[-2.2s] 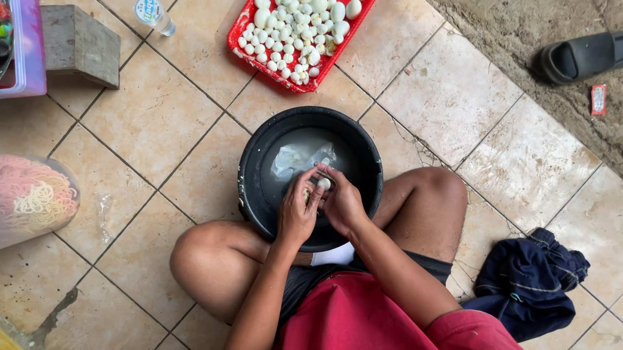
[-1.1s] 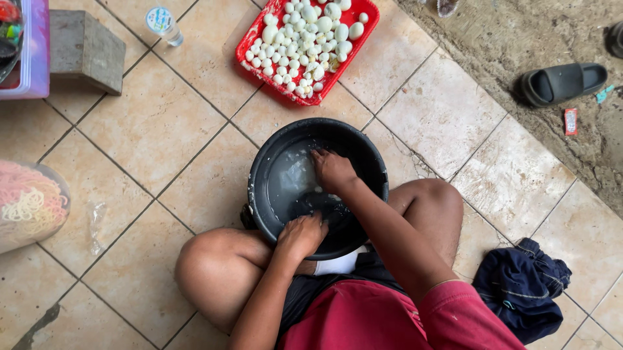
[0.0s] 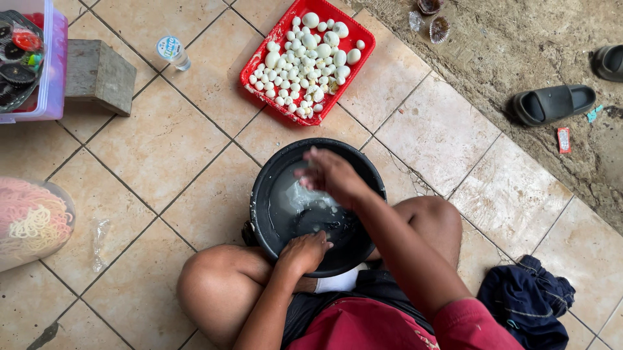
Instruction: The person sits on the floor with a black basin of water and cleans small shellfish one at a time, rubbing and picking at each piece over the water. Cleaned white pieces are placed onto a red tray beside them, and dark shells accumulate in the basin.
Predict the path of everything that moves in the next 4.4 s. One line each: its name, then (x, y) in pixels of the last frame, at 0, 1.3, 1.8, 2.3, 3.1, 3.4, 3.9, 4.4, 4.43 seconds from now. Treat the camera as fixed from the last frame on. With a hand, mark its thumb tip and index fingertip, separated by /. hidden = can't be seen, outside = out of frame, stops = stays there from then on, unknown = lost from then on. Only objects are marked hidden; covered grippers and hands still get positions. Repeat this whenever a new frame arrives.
small speckled quail egg: hidden hidden (350, 229) (349, 229) (352, 237) (356, 240) (364, 237) stops
left hand: (328, 242)/(319, 241) (343, 228)/(345, 234) (343, 217)/(353, 222) (344, 231)/(354, 216) (355, 245)/(352, 228) (362, 249)/(361, 231) (365, 242)/(368, 226) stops
right hand: (314, 148)/(303, 155) (361, 240)/(355, 227) (347, 241)/(354, 215) (348, 241)/(352, 218) (360, 246)/(363, 232) (364, 246)/(367, 238) (375, 238)/(376, 234) stops

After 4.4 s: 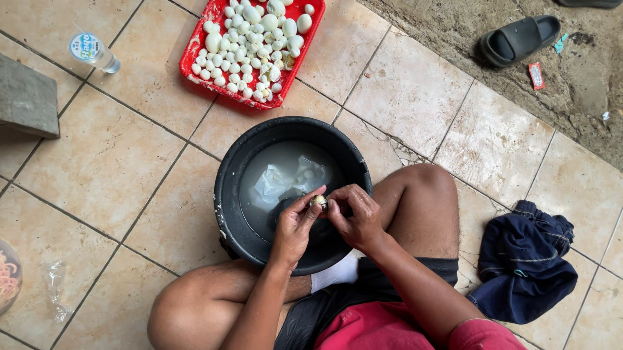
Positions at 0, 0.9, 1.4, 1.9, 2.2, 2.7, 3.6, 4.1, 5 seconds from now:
small speckled quail egg: (318, 203) (321, 200) (305, 197) (312, 198) (309, 201) (317, 205) (314, 206) (306, 203) (307, 209)
left hand: (321, 205)/(325, 189) (323, 205)/(327, 189) (308, 207)/(306, 191) (311, 202)/(316, 184) (314, 206)/(314, 182) (321, 212)/(320, 188) (321, 213)/(316, 190) (307, 211)/(306, 191) (304, 213)/(308, 202)
right hand: (328, 202)/(331, 195) (330, 197)/(334, 194) (315, 203)/(316, 195) (323, 199)/(325, 196) (324, 201)/(321, 193) (329, 203)/(328, 202) (328, 205)/(331, 202) (319, 207)/(321, 197) (330, 203)/(329, 197)

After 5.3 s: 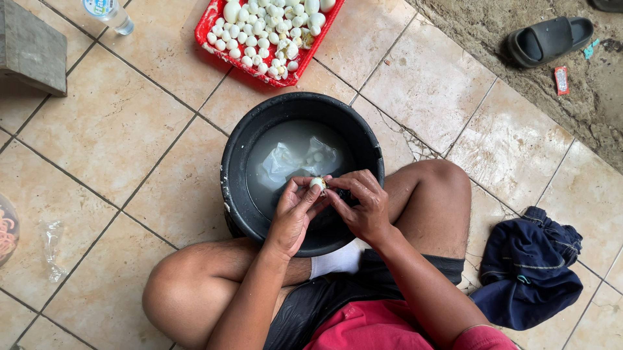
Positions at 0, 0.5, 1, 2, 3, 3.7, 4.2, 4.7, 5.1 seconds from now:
small speckled quail egg: (317, 185) (320, 190) (310, 193) (308, 201) (305, 215) (311, 222) (291, 212) (297, 213) (283, 215)
left hand: (315, 187)/(315, 183) (315, 191)/(325, 180) (311, 195)/(316, 174) (296, 207)/(303, 194) (292, 213)/(312, 197) (310, 221)/(324, 213) (283, 214)/(295, 198) (289, 215)/(300, 199) (271, 205)/(291, 198)
right hand: (328, 190)/(331, 180) (335, 195)/(335, 189) (335, 194)/(335, 194) (308, 213)/(316, 195) (321, 215)/(321, 213) (328, 201)/(328, 201) (299, 222)/(303, 210) (314, 213)/(317, 211) (316, 207)/(313, 197)

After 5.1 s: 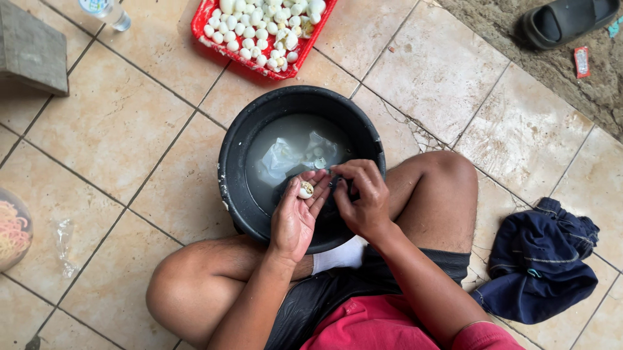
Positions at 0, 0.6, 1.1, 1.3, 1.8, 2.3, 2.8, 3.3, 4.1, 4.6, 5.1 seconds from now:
left hand: (293, 180)/(312, 173) (298, 180)/(320, 182) (302, 180)/(324, 187) (295, 171)/(312, 170) (295, 144)/(297, 142) (304, 111)/(305, 129) (271, 37)/(265, 43) (269, 36)/(270, 40) (302, 139)/(298, 141) (295, 197)/(294, 192) (303, 195)/(302, 192)
right hand: (339, 180)/(337, 169) (322, 196)/(321, 185) (331, 189)/(333, 185) (341, 171)/(343, 170) (327, 176)/(328, 170) (329, 178)/(331, 172) (326, 180)/(328, 173) (324, 194)/(325, 190) (322, 176)/(328, 170) (310, 174)/(304, 176) (332, 170)/(331, 165)

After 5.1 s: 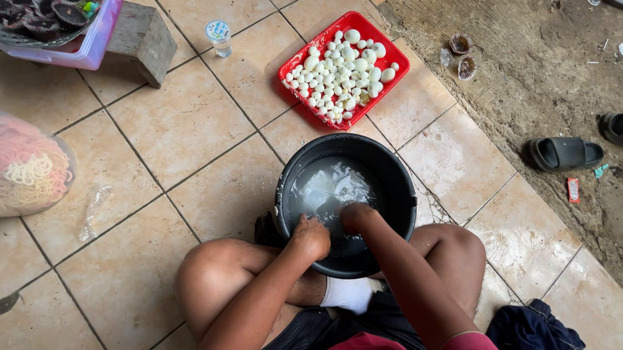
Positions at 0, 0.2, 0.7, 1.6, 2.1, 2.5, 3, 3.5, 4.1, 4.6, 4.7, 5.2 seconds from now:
left hand: (320, 244)/(318, 242) (318, 248)/(317, 243) (314, 251)/(314, 249) (322, 237)/(324, 232) (369, 207)/(366, 205) (372, 210)/(371, 205) (368, 208)/(360, 195) (365, 209)/(365, 203) (363, 212)/(365, 207) (366, 217)/(366, 207) (365, 214)/(367, 203) (359, 209)/(363, 198)
right hand: (350, 230)/(349, 226) (331, 222)/(334, 213) (335, 237)/(337, 237) (341, 256)/(334, 252) (365, 212)/(374, 196) (369, 212)/(373, 196) (368, 212)/(373, 200) (373, 213)/(376, 211) (372, 209)/(375, 208) (370, 207)/(373, 206) (372, 203)/(376, 203) (368, 206)/(372, 204)

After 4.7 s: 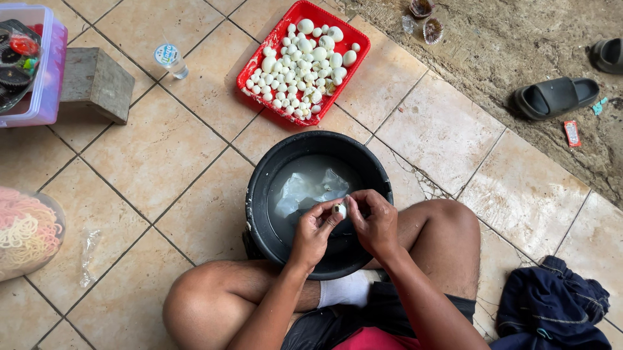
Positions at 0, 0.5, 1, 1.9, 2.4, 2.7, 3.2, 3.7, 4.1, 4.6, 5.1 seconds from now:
small quail egg with dark spot: (340, 210) (334, 206) (331, 203) (324, 206) (325, 209) (324, 207) (336, 214) (332, 209) (318, 202) (311, 203) (334, 218)
left hand: (342, 213)/(344, 200) (334, 209)/(338, 196) (332, 211)/(333, 195) (322, 205)/(321, 200) (322, 208)/(323, 203) (319, 207)/(319, 202) (335, 215)/(332, 207) (327, 210)/(332, 200) (309, 206)/(315, 194) (302, 204)/(308, 193) (322, 213)/(334, 205)
right hand: (348, 199)/(352, 198) (345, 203)/(348, 200) (340, 205)/(342, 200) (336, 209)/(338, 200) (349, 203)/(350, 201) (335, 213)/(335, 203) (345, 211)/(349, 211) (348, 203)/(351, 204) (358, 199)/(359, 199) (354, 206)/(355, 203) (324, 223)/(317, 201)

